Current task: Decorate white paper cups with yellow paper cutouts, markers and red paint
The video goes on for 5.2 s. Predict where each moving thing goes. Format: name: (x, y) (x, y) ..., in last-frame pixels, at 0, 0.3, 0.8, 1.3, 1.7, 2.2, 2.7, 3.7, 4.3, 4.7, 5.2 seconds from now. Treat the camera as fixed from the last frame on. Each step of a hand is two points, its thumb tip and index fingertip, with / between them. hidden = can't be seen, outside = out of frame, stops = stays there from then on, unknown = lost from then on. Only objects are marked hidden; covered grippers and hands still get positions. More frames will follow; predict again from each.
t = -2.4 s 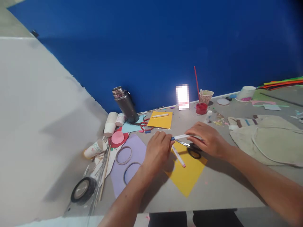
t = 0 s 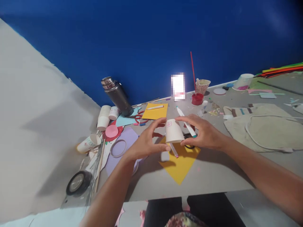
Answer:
white paper cup with marker drawings: (174, 131) (175, 130) (165, 130) (166, 134) (167, 134) (167, 134) (168, 134) (169, 132) (168, 130) (168, 129) (168, 127)
white marker with green end: (187, 122) (190, 120) (200, 128) (193, 140) (193, 141) (192, 141) (193, 140) (195, 138) (198, 138) (199, 139) (200, 136)
left hand: (172, 148)/(169, 120) (174, 146)/(170, 120) (165, 140)/(161, 121) (168, 145)/(166, 124) (168, 146)/(166, 125) (169, 146)/(166, 125) (168, 145)/(167, 125) (167, 144)/(165, 123) (169, 142)/(163, 121) stops
right hand: (180, 141)/(174, 121) (181, 141)/(178, 118) (189, 132)/(182, 128) (184, 140)/(181, 141) (183, 142)/(180, 143) (182, 141)/(180, 143) (183, 141)/(180, 143) (186, 138)/(182, 140) (188, 139)/(183, 139) (189, 141)/(184, 141) (189, 138)/(187, 137)

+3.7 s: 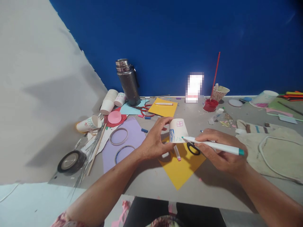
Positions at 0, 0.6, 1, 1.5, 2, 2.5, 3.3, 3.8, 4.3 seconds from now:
white paper cup with marker drawings: (178, 131) (178, 129) (179, 128) (179, 127) (179, 126) (185, 134) (179, 133) stops
white marker with green end: (213, 146) (217, 146) (219, 148) (221, 145) (225, 148) (206, 129) (222, 147) (211, 151) (212, 149)
left hand: (174, 144)/(176, 121) (177, 143)/(174, 119) (174, 141)/(173, 119) (177, 142)/(173, 118) (177, 142)/(172, 117) (183, 153)/(182, 123) (177, 149)/(179, 124) stops
right hand: (201, 143)/(197, 144) (203, 144)/(199, 143) (204, 146)/(200, 146) (205, 143)/(204, 142) (209, 145)/(206, 144) (189, 153)/(194, 119) (209, 148)/(198, 144) (199, 151)/(197, 152) (200, 149)/(198, 149)

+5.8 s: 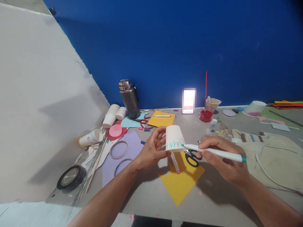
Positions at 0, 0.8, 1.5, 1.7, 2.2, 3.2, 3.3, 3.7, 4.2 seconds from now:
white paper cup with marker drawings: (175, 138) (172, 137) (175, 139) (176, 139) (176, 140) (179, 144) (179, 143) (177, 146) (175, 143)
white marker with green end: (214, 153) (217, 150) (218, 151) (215, 151) (216, 150) (196, 139) (196, 139) (192, 140) (209, 148)
left hand: (174, 155)/(168, 130) (173, 154)/(166, 128) (175, 156)/(168, 129) (175, 156)/(168, 129) (176, 156)/(169, 131) (179, 164)/(174, 133) (179, 164)/(174, 131) (177, 161)/(175, 134) (176, 159)/(172, 134)
right hand: (202, 151)/(201, 151) (204, 147)/(203, 149) (203, 150)/(202, 149) (201, 150)/(200, 150) (201, 149)/(200, 148) (184, 159)/(186, 130) (184, 156)/(186, 131) (185, 159)/(182, 133) (201, 151)/(197, 145)

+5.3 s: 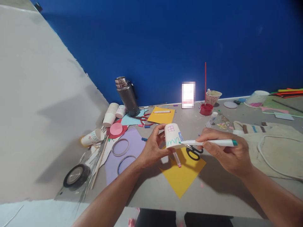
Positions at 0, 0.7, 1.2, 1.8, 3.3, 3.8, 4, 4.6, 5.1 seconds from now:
white paper cup with marker drawings: (174, 136) (175, 138) (175, 140) (172, 141) (182, 139) (177, 142) (178, 145) (175, 135) (175, 135)
white marker with green end: (208, 143) (210, 142) (205, 144) (203, 145) (185, 127) (186, 128) (183, 132) (199, 131) (206, 138)
left hand: (177, 150)/(169, 128) (177, 153)/(171, 129) (177, 154)/(173, 130) (179, 156)/(174, 130) (184, 164)/(175, 126) (178, 157)/(175, 129) (183, 165)/(180, 131) (172, 148)/(169, 126) (172, 149)/(170, 127)
right hand: (200, 143)/(197, 143) (203, 140)/(197, 143) (198, 143)/(193, 146) (196, 143)/(193, 148) (188, 156)/(182, 127) (185, 151)/(180, 125) (183, 155)/(177, 131) (194, 139)/(190, 125) (202, 139)/(195, 138)

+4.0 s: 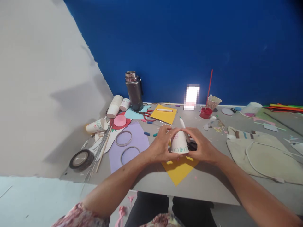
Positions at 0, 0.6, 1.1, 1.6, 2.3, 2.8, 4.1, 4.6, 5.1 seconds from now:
white paper cup with marker drawings: (179, 142) (177, 133) (177, 133) (177, 133) (178, 132) (178, 131) (177, 138) stops
white marker with green end: (185, 131) (201, 131) (207, 137) (207, 137) (209, 135) (213, 133) (203, 140) (201, 141) (200, 142)
left hand: (182, 159)/(183, 129) (173, 143)/(173, 124) (173, 144)/(174, 125) (175, 144)/(174, 124) (177, 143)/(174, 124) (176, 143)/(173, 123) (178, 150)/(177, 129) stops
right hand: (182, 151)/(179, 130) (195, 137)/(193, 125) (203, 138)/(198, 136) (205, 136)/(199, 136) (206, 135)/(201, 134) (214, 131)/(207, 132) (201, 139)/(196, 141) (199, 141)/(194, 142) (197, 141)/(192, 142)

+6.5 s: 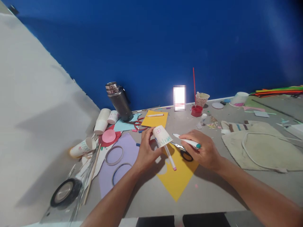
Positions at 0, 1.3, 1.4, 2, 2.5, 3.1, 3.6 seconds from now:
white paper cup with marker drawings: (162, 136) (152, 129) (152, 130) (160, 136) (151, 130) (155, 132) (160, 135)
white marker with green end: (187, 141) (185, 140) (183, 139) (179, 146) (179, 148) stops
left hand: (165, 147)/(157, 129) (140, 126)/(156, 132) (142, 127)/(156, 130) (160, 137)/(155, 131) (142, 128)/(152, 129) (154, 133)/(150, 127) (159, 138)/(154, 128)
right hand: (184, 142)/(180, 140) (183, 143)/(176, 139) (183, 145)/(175, 136) (177, 160)/(172, 145) (175, 162)/(173, 150) (173, 162)/(174, 152) (182, 141)/(182, 145)

